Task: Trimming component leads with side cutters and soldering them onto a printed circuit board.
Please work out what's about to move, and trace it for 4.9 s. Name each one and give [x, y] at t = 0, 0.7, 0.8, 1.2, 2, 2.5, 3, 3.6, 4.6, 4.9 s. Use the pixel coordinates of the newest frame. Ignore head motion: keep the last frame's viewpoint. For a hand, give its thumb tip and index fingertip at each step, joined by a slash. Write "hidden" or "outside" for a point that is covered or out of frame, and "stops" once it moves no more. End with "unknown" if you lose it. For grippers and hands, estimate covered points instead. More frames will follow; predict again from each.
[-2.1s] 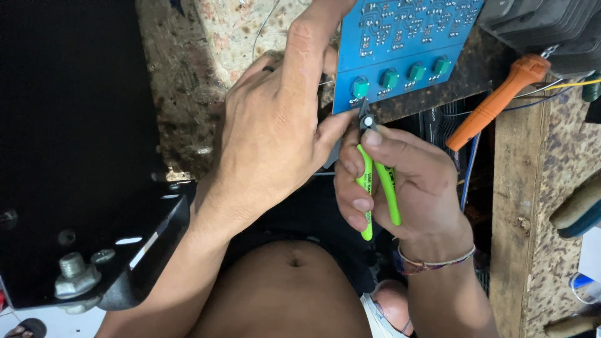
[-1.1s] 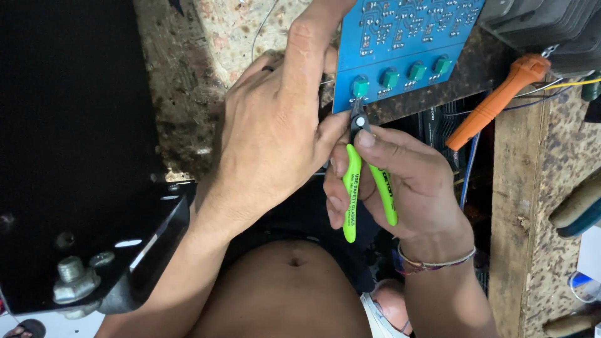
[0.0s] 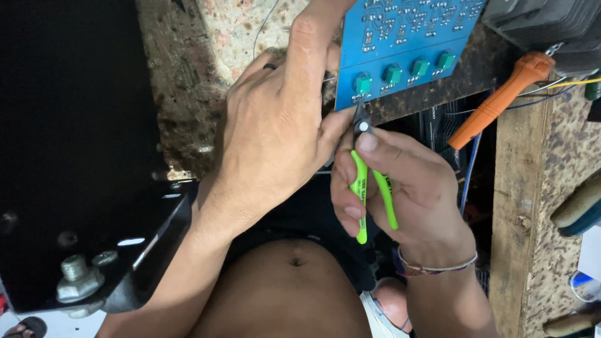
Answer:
blue circuit board: [406, 39] [555, 175] [564, 193] [582, 249] [600, 308] [512, 196] [464, 204] [370, 44] [340, 3] [340, 3]
green-handled side cutters: [370, 170] [528, 214] [524, 220] [523, 244] [538, 304] [490, 206] [474, 217] [452, 115] outside outside
thin silver solder wire: [256, 39] [356, 137] [357, 148] [355, 182] hidden hidden hidden [265, 73] outside outside
left hand: [344, 109]/[329, 23] [423, 217]/[398, 35] [433, 233]/[402, 37] [440, 270]/[387, 54] [371, 184]/[381, 100] [349, 198]/[366, 141] [348, 191]/[357, 149] [269, 133]/[255, 85] [339, 121]/[329, 82] [336, 117]/[328, 82]
right hand: [364, 134]/[348, 176] [597, 185]/[560, 91] [593, 189]/[559, 100] [598, 212]/[549, 149] [490, 263]/[600, 305] [523, 193]/[520, 162] [499, 195]/[497, 182] [432, 85]/[435, 79] outside [422, 83]/[420, 71]

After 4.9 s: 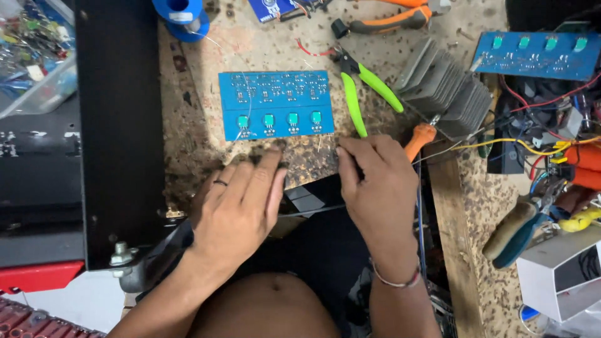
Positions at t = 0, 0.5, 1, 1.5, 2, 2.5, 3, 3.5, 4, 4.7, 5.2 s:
blue circuit board: [276, 105] [272, 114] [270, 105] [272, 109] [276, 106] [251, 112] [277, 136] [282, 136] stops
orange-handled soldering iron: [424, 133] [424, 133] [424, 133] [424, 133] [424, 133] [424, 133] [424, 133] [424, 133] [424, 133] [455, 141] [455, 233]
left hand: [286, 172]/[279, 149] [254, 155]/[215, 109] [256, 149]/[237, 113] [290, 192]/[284, 167] [304, 133]/[293, 90] [271, 141]/[257, 112] [293, 166]/[284, 137] [316, 165]/[320, 163] [266, 175]/[270, 171] [266, 167]/[267, 163] [265, 167]/[266, 162]
right hand: [344, 150]/[343, 142] [343, 145]/[349, 149] [360, 136]/[330, 141] [342, 139]/[334, 147] [363, 104]/[361, 106] [336, 71]/[352, 92] [345, 82]/[349, 79] [335, 153]/[341, 161] [415, 181]/[404, 145] [437, 166]/[456, 155] [463, 251]/[473, 253]

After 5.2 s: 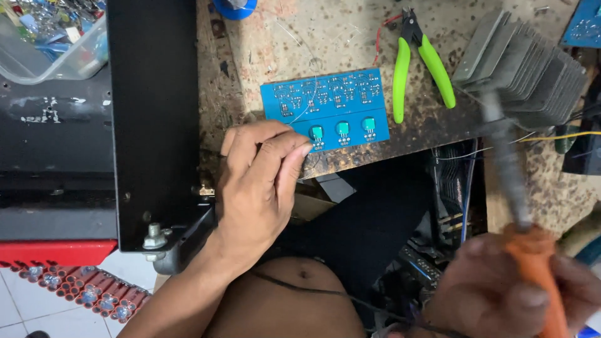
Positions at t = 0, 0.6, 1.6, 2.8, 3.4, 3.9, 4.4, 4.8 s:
blue circuit board: [325, 112] [325, 112] [325, 112] [325, 112] [325, 112] [325, 112] [325, 112] [320, 99]
orange-handled soldering iron: [529, 240] [412, 233] [406, 228] [409, 226] [408, 226] [411, 229] [451, 248] [509, 254]
left hand: [304, 147]/[305, 141] [307, 146]/[306, 139] [309, 144]/[307, 139] [313, 144]/[312, 140] [320, 143]/[315, 134] [309, 140]/[314, 129] [317, 135]/[319, 130] [332, 140]/[327, 124]
right hand: [537, 262]/[550, 267] [449, 262]/[444, 243] [443, 258]/[442, 241] [447, 259]/[446, 241] [446, 260]/[444, 242] [452, 264]/[444, 243] [488, 285]/[480, 259] [514, 294]/[514, 265]

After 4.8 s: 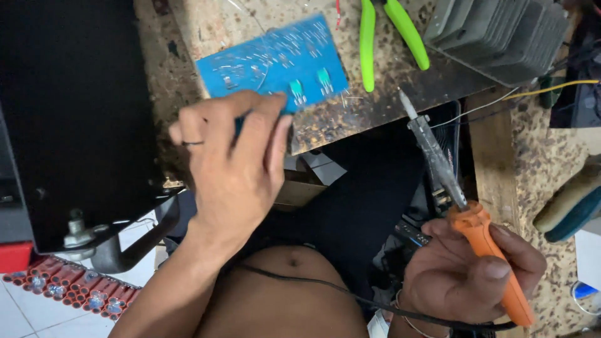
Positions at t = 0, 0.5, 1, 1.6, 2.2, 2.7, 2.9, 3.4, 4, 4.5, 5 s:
orange-handled soldering iron: [470, 218] [472, 224] [468, 223] [422, 216] [378, 201] stops
left hand: [291, 115]/[283, 99] [373, 123]/[363, 96] [360, 142]/[362, 131] [260, 121]/[267, 114] [267, 109]/[267, 100] [270, 104]/[270, 96] [271, 104]/[269, 96] [272, 103]/[272, 95] stops
right hand: [495, 260]/[497, 230] [501, 261]/[497, 232] [497, 262]/[489, 232] [455, 248]/[449, 225] [402, 234]/[411, 213] [401, 230]/[405, 209] [399, 227]/[404, 208] [399, 227]/[404, 208] [402, 231]/[408, 209] stops

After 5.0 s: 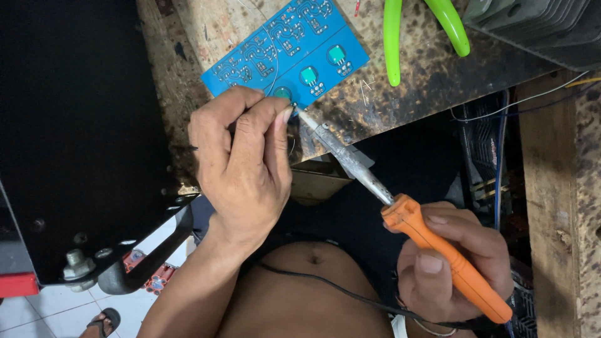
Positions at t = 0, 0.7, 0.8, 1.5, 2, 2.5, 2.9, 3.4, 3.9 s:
orange-handled soldering iron: [402, 213] [409, 212] [409, 212] [416, 216] [426, 218] stops
left hand: [282, 110]/[282, 99] [282, 108]/[281, 100] [282, 109]/[282, 100] [285, 108]/[286, 99] [264, 111]/[270, 95] [279, 100]/[282, 98] [282, 100]/[278, 91] [272, 106]/[276, 93] [275, 111]/[286, 93]
right hand: [431, 253]/[437, 223] [436, 254]/[445, 225] [437, 252]/[445, 223] [444, 256]/[448, 230] [456, 259]/[459, 232] stops

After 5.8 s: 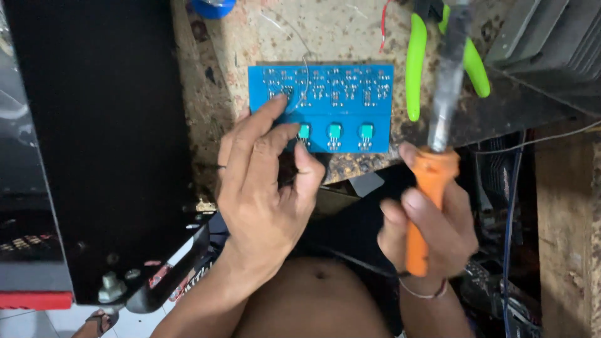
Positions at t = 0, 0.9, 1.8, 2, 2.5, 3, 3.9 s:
blue circuit board: [321, 108] [317, 96] [318, 98] [309, 101] [310, 103] [305, 103] [349, 110]
orange-handled soldering iron: [435, 164] [420, 145] [379, 123] [375, 125] [369, 125] [375, 136] [500, 206]
left hand: [298, 141]/[297, 128] [299, 129]/[297, 121] [314, 155]/[319, 126] [303, 154]/[316, 128] [308, 155]/[315, 129] [306, 156]/[316, 129] [391, 148]/[370, 76]
right hand: [393, 212]/[413, 201] [377, 169]/[402, 168] [349, 148]/[363, 154] [343, 148]/[358, 155] [340, 146]/[357, 159] [351, 155]/[361, 168] [458, 217]/[472, 234]

